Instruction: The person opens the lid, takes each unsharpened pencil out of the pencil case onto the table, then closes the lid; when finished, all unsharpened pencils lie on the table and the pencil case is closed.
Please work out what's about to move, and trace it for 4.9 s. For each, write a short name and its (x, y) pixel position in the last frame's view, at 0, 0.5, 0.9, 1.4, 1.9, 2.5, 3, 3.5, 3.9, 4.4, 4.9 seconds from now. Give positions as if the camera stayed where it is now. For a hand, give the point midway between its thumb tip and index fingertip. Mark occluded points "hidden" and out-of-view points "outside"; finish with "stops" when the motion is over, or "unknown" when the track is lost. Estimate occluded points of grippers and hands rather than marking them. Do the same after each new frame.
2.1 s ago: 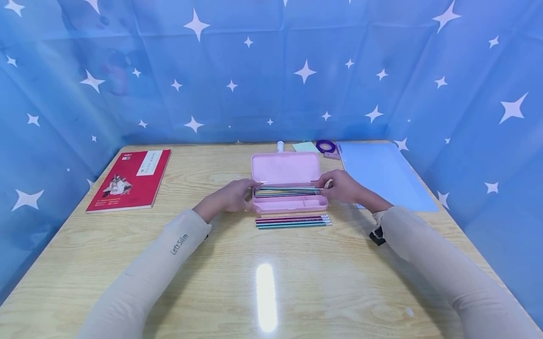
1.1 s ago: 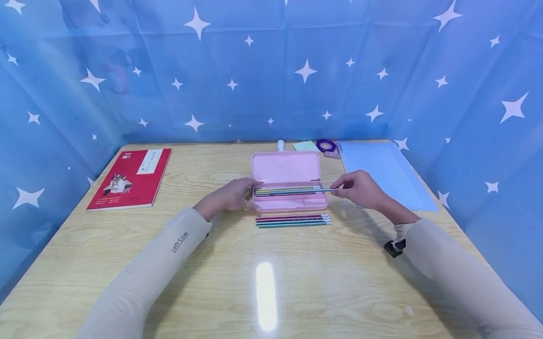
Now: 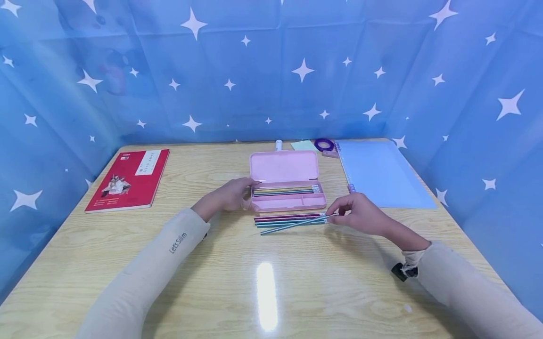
right hand: (335, 220) (338, 227) (338, 228) (337, 227) (338, 225) (338, 226) (337, 221) (326, 203) (320, 191) stops

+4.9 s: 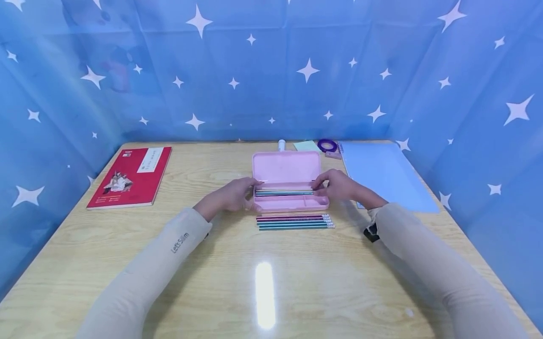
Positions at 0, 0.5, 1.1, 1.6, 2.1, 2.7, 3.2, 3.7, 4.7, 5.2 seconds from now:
yellow pencil: (288, 192) (288, 193) (290, 190) (295, 191) (297, 212) (296, 229) stops
right hand: (320, 192) (321, 193) (326, 190) (335, 191) (336, 207) (335, 222) (341, 231) (341, 231) (337, 216) (322, 195)

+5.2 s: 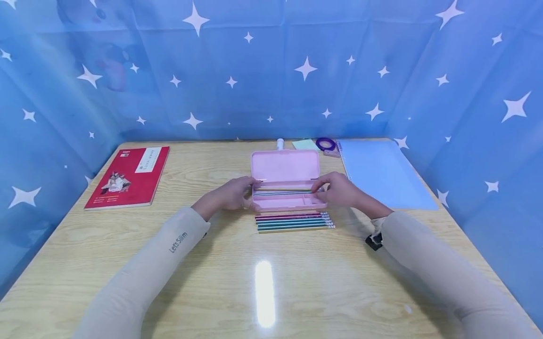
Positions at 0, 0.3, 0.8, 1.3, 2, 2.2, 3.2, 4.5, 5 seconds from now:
light blue pencil: (287, 193) (287, 193) (287, 193) (287, 193) (291, 195) (294, 202) (299, 233) stops
right hand: (320, 194) (319, 194) (320, 194) (321, 194) (330, 197) (331, 204) (337, 232) (344, 231) (341, 229)

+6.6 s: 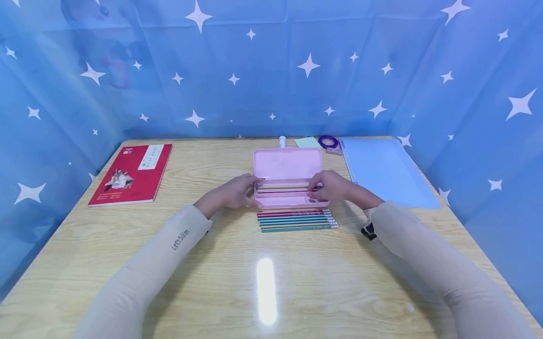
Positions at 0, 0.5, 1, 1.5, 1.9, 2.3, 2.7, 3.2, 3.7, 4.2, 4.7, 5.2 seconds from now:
red pencil: (288, 191) (289, 191) (289, 191) (290, 189) (295, 195) (300, 225) (305, 233) stops
right hand: (315, 196) (315, 197) (315, 194) (317, 193) (325, 199) (335, 226) (335, 236) (331, 233) (332, 232) (329, 226) (315, 196) (315, 196)

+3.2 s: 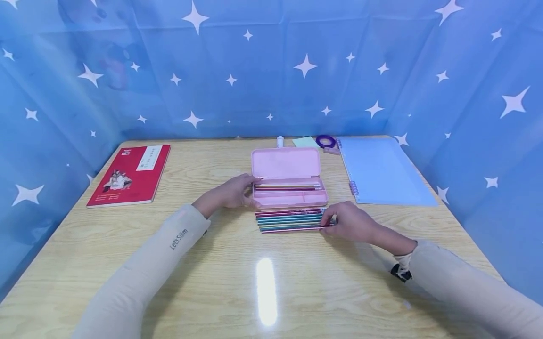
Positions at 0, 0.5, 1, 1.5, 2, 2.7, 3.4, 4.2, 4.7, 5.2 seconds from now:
red pencil: (287, 188) (287, 188) (287, 188) (287, 188) (287, 188) (287, 186) (289, 189) (296, 222) (301, 236) (302, 231)
right hand: (329, 231) (329, 231) (327, 224) (313, 195) (313, 195) (314, 194) (316, 192) (330, 219) (332, 235) (334, 233)

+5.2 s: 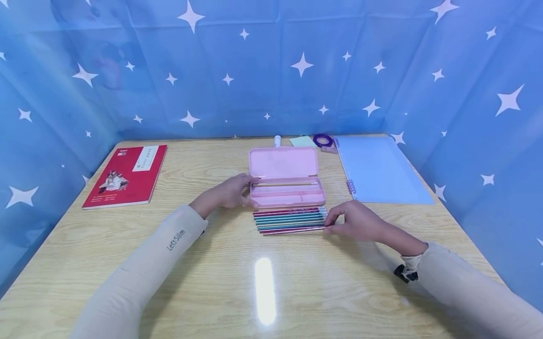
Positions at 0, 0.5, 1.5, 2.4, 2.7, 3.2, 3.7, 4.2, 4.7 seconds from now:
right hand: (332, 232) (335, 232) (337, 234) (337, 231) (335, 226) (318, 192) (312, 185) stops

